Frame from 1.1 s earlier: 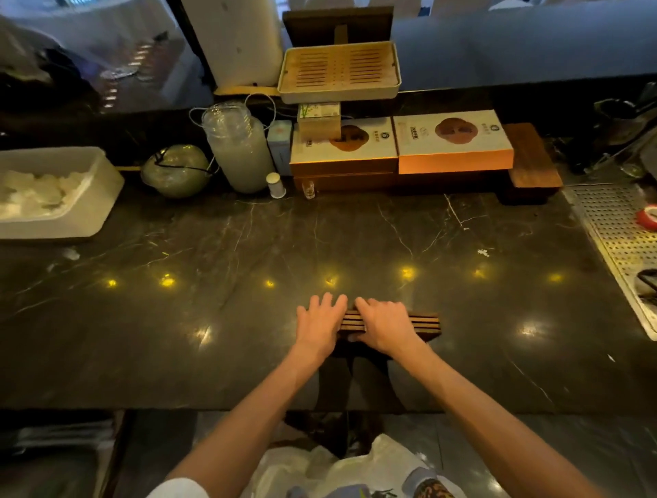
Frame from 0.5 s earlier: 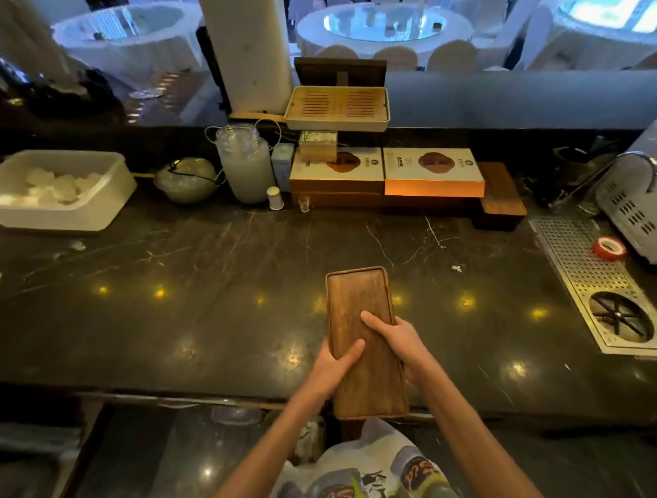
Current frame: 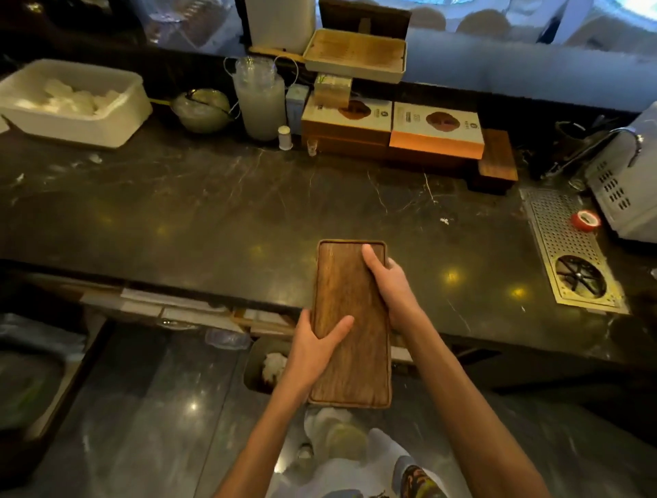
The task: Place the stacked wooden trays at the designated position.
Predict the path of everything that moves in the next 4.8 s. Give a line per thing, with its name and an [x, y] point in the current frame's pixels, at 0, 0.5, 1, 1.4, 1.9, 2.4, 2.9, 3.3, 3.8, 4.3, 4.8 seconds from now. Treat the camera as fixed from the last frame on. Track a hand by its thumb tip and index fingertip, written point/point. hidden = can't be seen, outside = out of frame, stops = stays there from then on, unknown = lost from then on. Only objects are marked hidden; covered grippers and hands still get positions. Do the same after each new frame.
stack of wooden trays: [351, 322] [437, 352] [589, 334] [570, 266] [515, 144] [504, 138] [502, 141] [501, 141] [499, 143] [501, 141] [503, 139]
left hand: [352, 318]/[326, 304] [445, 348]/[402, 326] [605, 326]/[546, 314] [578, 256]/[546, 259] [514, 153]/[497, 166] [502, 156]/[498, 162] [502, 153]/[488, 178] [476, 145]/[493, 160] [480, 147]/[490, 161] [491, 145]/[491, 156] [506, 165]/[484, 156]
right hand: [361, 248]/[364, 259] [451, 370]/[442, 357] [622, 350]/[587, 345] [587, 274]/[572, 277] [520, 149]/[516, 159] [508, 142]/[510, 145] [506, 139]/[504, 146] [503, 123]/[494, 135] [501, 127]/[494, 137] [504, 127]/[498, 135] [509, 149]/[503, 158]

